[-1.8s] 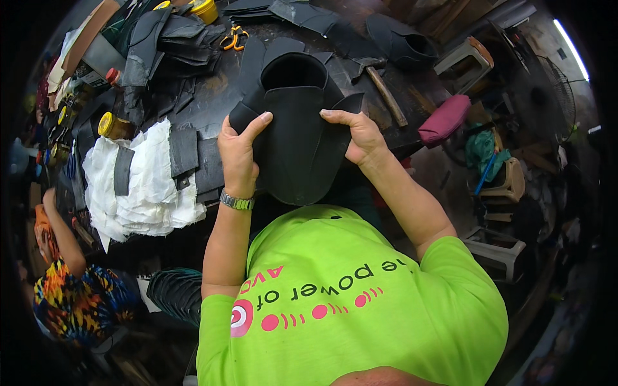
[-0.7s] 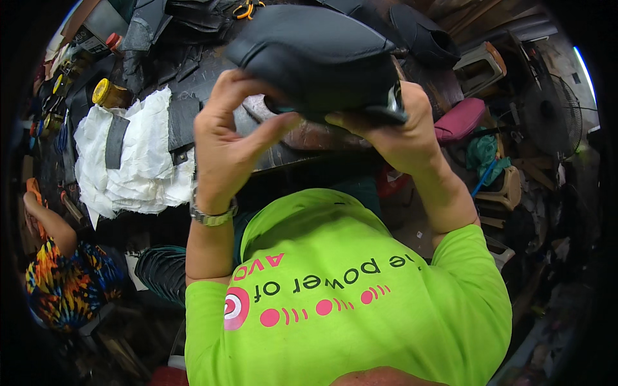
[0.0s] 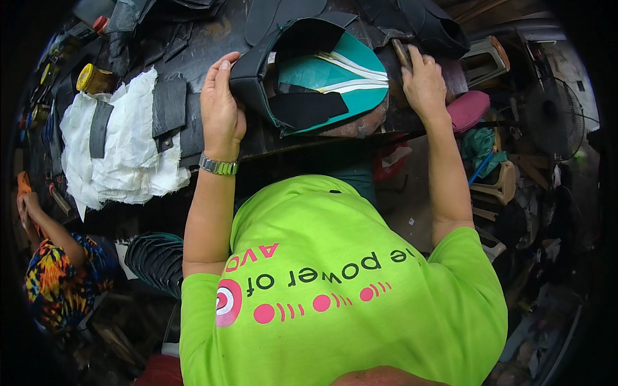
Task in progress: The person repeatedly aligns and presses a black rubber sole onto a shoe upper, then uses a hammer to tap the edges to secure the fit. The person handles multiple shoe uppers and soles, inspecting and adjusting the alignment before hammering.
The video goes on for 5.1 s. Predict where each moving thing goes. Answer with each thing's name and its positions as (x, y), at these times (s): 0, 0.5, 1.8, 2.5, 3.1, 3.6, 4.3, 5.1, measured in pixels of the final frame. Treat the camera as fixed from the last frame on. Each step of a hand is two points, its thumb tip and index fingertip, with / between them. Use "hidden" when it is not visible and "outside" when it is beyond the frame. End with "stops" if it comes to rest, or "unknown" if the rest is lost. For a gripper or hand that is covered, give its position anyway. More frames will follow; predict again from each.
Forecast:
black shoe upper with teal lining: (307, 77) (311, 78) (312, 68) (317, 28) (311, 32) (295, 83) (294, 55) (297, 58)
wooden-handled hammer: (404, 58) (378, 41) (400, 91) (400, 91) (400, 91) (400, 91) (400, 91) (340, 101)
left hand: (224, 61)/(233, 52) (240, 61)/(243, 54) (239, 46)/(249, 42) (360, 69)/(341, 9) (352, 71)/(329, 14) (217, 116)/(210, 67) (249, 71)/(246, 56) (242, 71)/(242, 55)
right hand: (398, 68)/(403, 47) (385, 84)/(380, 45) (355, 111)/(366, 59) (372, 65)/(384, 49) (370, 52)/(377, 48) (316, 124)/(310, 112) (325, 124)/(312, 99) (354, 123)/(342, 95)

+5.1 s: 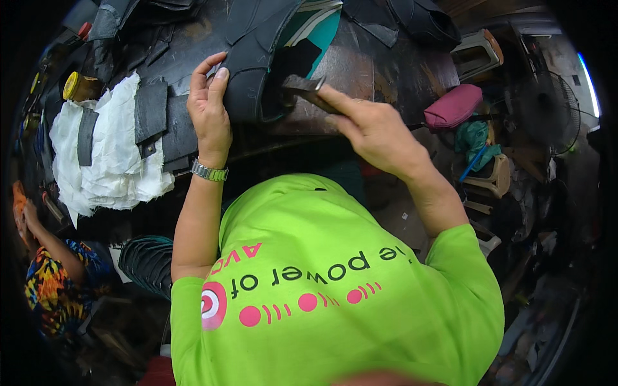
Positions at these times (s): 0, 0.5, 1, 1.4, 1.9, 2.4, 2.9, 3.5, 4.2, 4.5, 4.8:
black shoe upper with teal lining: (278, 56) (276, 70) (272, 71) (267, 62) (276, 86) (273, 95) (273, 102) (275, 108) (268, 100) (374, 44) (289, 76)
wooden-handled hammer: (323, 98) (318, 115) (341, 74) (380, 39) (310, 95) (295, 57) (288, 75) (313, 74) (361, 53) (395, 66) (400, 82)
left hand: (221, 72)/(222, 55) (219, 67)/(229, 56) (220, 69)/(229, 57) (251, 101)/(214, 64) (223, 100)/(225, 57) (238, 31)/(246, 30) (265, 25)/(264, 27) (299, 30)/(282, 29) (285, 12)/(271, 16) (297, 89)/(362, 50) (297, 167)/(312, 145)
right hand: (338, 120)/(325, 92) (328, 132)/(314, 105) (345, 102)/(342, 68) (361, 82)/(363, 44) (321, 110)/(309, 77) (305, 90)/(293, 56) (301, 94)/(290, 65) (324, 101)/(320, 71) (368, 68)/(369, 47) (387, 71)/(395, 47) (338, 83)/(343, 52)

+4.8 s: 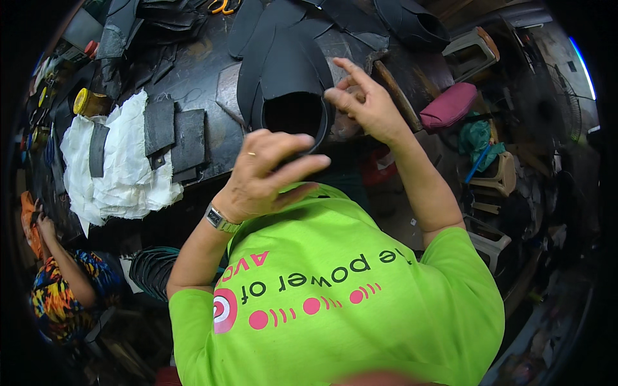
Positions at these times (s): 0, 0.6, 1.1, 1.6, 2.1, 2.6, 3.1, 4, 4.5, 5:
black shoe upper with teal lining: (284, 89) (286, 99) (290, 100) (298, 94) (432, 5) (410, 3) (411, 27) stops
long black shoe heel panel: (352, 21) (352, 21) (352, 21) (352, 21) (352, 21) (352, 21) (307, 17) (268, 82) (263, 69) (265, 78)
black lobed shoe vamp panel: (266, 21) (266, 21) (266, 21) (266, 21) (266, 21) (266, 21) (266, 21) (318, 97) (348, 150) (350, 167)
left hand: (298, 174)/(310, 151) (257, 130)/(250, 102) (275, 127)/(278, 99) (274, 117)/(281, 96) (287, 124)/(295, 111) (282, 126)/(291, 120) (281, 111)/(265, 79) (269, 111)/(236, 86) (312, 168)/(304, 136) (293, 167)/(308, 130)
right hand: (332, 92)/(335, 63) (343, 101)/(332, 78) (341, 134)/(346, 111) (339, 138)/(335, 118) (447, 31)/(450, 26) (387, 16)/outside (315, 20)/(306, 8) outside (333, 120)/(322, 101) (334, 141)/(323, 123)

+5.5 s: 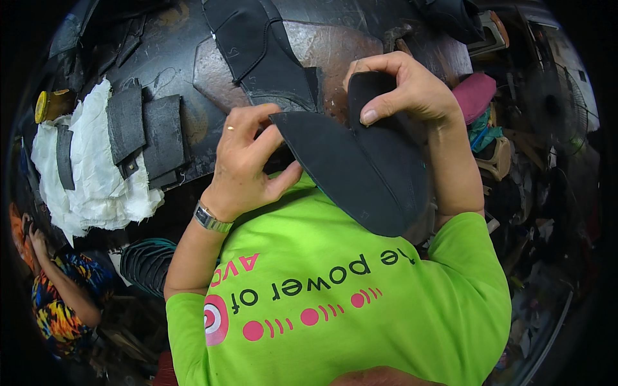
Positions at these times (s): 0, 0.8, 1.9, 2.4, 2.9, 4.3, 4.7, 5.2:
long black shoe heel panel: (259, 53) (255, 46) (256, 50) (257, 46) (262, 50) (265, 50) (267, 51) (276, 51)
black lobed shoe vamp panel: (365, 164) (353, 134) (348, 132) (343, 134) (339, 139) (345, 145) (339, 148) (341, 152)
left hand: (294, 163)/(295, 126) (304, 125)/(292, 102) (299, 119)/(291, 101) (299, 118)/(292, 99) (300, 120)/(293, 101) (295, 126)/(279, 125) (296, 123)/(288, 111) (297, 123)/(290, 110)
right hand: (363, 122)/(347, 95) (331, 103)/(325, 80) (328, 102)/(334, 79) (329, 86)/(342, 77) (332, 108)/(342, 88) (324, 97)/(335, 83) (328, 100)/(342, 89) (323, 97)/(345, 90)

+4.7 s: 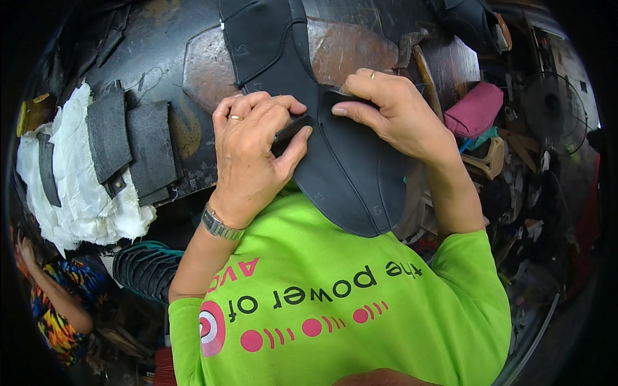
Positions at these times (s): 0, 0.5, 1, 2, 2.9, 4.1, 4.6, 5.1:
long black shoe heel panel: (270, 50) (281, 49) (286, 35) (260, 46) (285, 36) (308, 36) (302, 41) (293, 49)
black lobed shoe vamp panel: (350, 169) (350, 171) (358, 164) (332, 178) (340, 171) (305, 166) (294, 166) (294, 176)
left hand: (300, 132)/(292, 121) (300, 133)/(294, 119) (307, 133)/(297, 121) (292, 117)/(301, 100) (267, 100)/(181, 62) (263, 125)/(256, 115) (268, 125)/(245, 117) (254, 130)/(230, 134)
right hand: (337, 110)/(352, 97) (330, 104)/(353, 97) (336, 102)/(333, 84) (340, 116)/(339, 101) (336, 96)/(338, 92) (295, 139)/(314, 123) (284, 130)/(302, 122) (287, 149)/(317, 142)

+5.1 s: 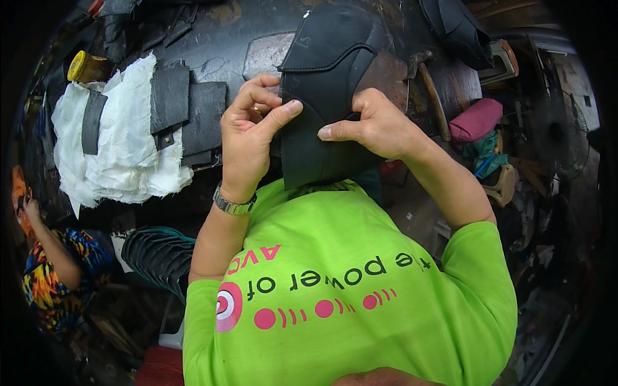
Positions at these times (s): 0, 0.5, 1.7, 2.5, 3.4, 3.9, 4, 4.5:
wooden-handled hammer: (432, 95) (432, 95) (432, 95) (426, 81) (374, 99) (346, 92) (357, 77) (324, 52)
long black shoe heel panel: (330, 56) (328, 57) (284, 31) (279, 34) (282, 38) (279, 37) (276, 37) (269, 28)
black lobed shoe vamp panel: (323, 154) (326, 159) (343, 130) (344, 127) (336, 133) (338, 135) (338, 131) (336, 129)
left hand: (297, 109)/(279, 109) (295, 108)/(277, 108) (288, 73)/(270, 81) (284, 74)/(263, 82) (287, 80)/(264, 84) (273, 69)/(235, 62) (270, 67)/(239, 36) (247, 50)/(254, 39)
right hand: (319, 134)/(343, 134) (323, 139)/(336, 135) (325, 80)/(328, 57) (414, 86)/(425, 69) (359, 118)/(353, 88) (350, 107)/(345, 84) (363, 96)/(356, 71) (315, 77)/(311, 50)

